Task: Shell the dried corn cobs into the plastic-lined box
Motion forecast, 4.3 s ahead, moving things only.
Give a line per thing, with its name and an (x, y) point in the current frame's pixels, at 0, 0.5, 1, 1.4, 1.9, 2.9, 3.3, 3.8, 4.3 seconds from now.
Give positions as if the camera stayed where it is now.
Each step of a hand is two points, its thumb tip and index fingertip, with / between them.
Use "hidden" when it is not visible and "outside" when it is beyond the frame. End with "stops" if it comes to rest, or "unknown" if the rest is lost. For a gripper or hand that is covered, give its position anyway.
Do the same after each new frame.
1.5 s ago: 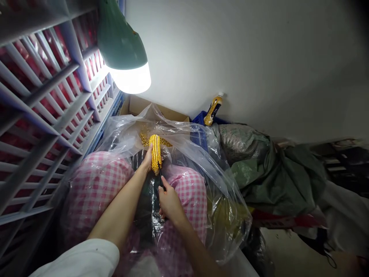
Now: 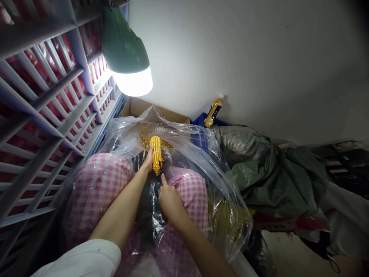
orange-handled corn shelling tool: (162, 183) (162, 182) (165, 190) (166, 201) (166, 197) (166, 195) (166, 195) (163, 201) (159, 202)
right hand: (163, 189)/(163, 176) (163, 186)/(164, 174) (166, 178)/(157, 177) (164, 195)/(167, 185) (166, 203)/(166, 190) (166, 202)/(167, 189) (165, 199)/(165, 187) (161, 196)/(163, 187) (160, 194)/(162, 187)

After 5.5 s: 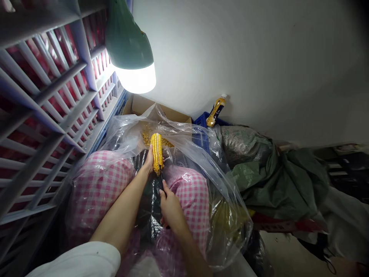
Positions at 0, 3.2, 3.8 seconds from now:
orange-handled corn shelling tool: (163, 191) (167, 177) (162, 178)
right hand: (163, 190)/(165, 181) (167, 166)/(163, 164) (164, 168)/(163, 163)

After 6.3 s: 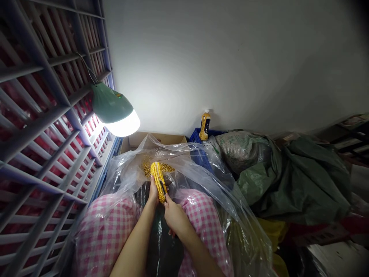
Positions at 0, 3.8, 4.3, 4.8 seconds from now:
orange-handled corn shelling tool: (167, 205) (160, 186) stops
left hand: (153, 176)/(163, 182) (150, 178)/(159, 175) stops
right hand: (167, 203)/(165, 194) (159, 188)/(159, 182) unknown

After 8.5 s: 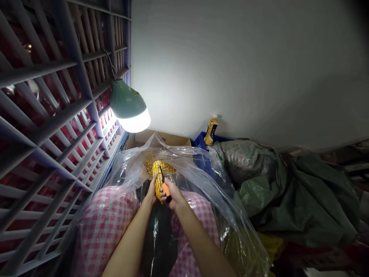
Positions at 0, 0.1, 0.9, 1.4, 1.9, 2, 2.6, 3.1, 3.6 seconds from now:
orange-handled corn shelling tool: (165, 187) (164, 188) (171, 202) (169, 220) (165, 199) (164, 198) (163, 185) (165, 185) (164, 181)
right hand: (165, 180)/(160, 180) (165, 184)/(164, 179) (168, 201)/(169, 189) (168, 226)/(169, 211) (164, 205)/(166, 194) (164, 202)/(166, 191) (162, 189)/(164, 180) (165, 187)/(166, 179) (163, 183)/(164, 177)

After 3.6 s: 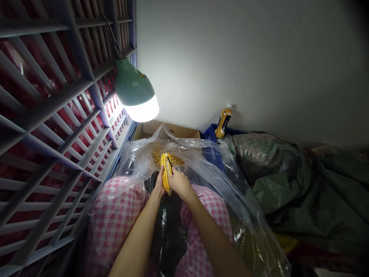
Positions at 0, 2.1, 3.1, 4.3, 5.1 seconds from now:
orange-handled corn shelling tool: (172, 173) hidden (181, 199) (182, 204) (235, 147)

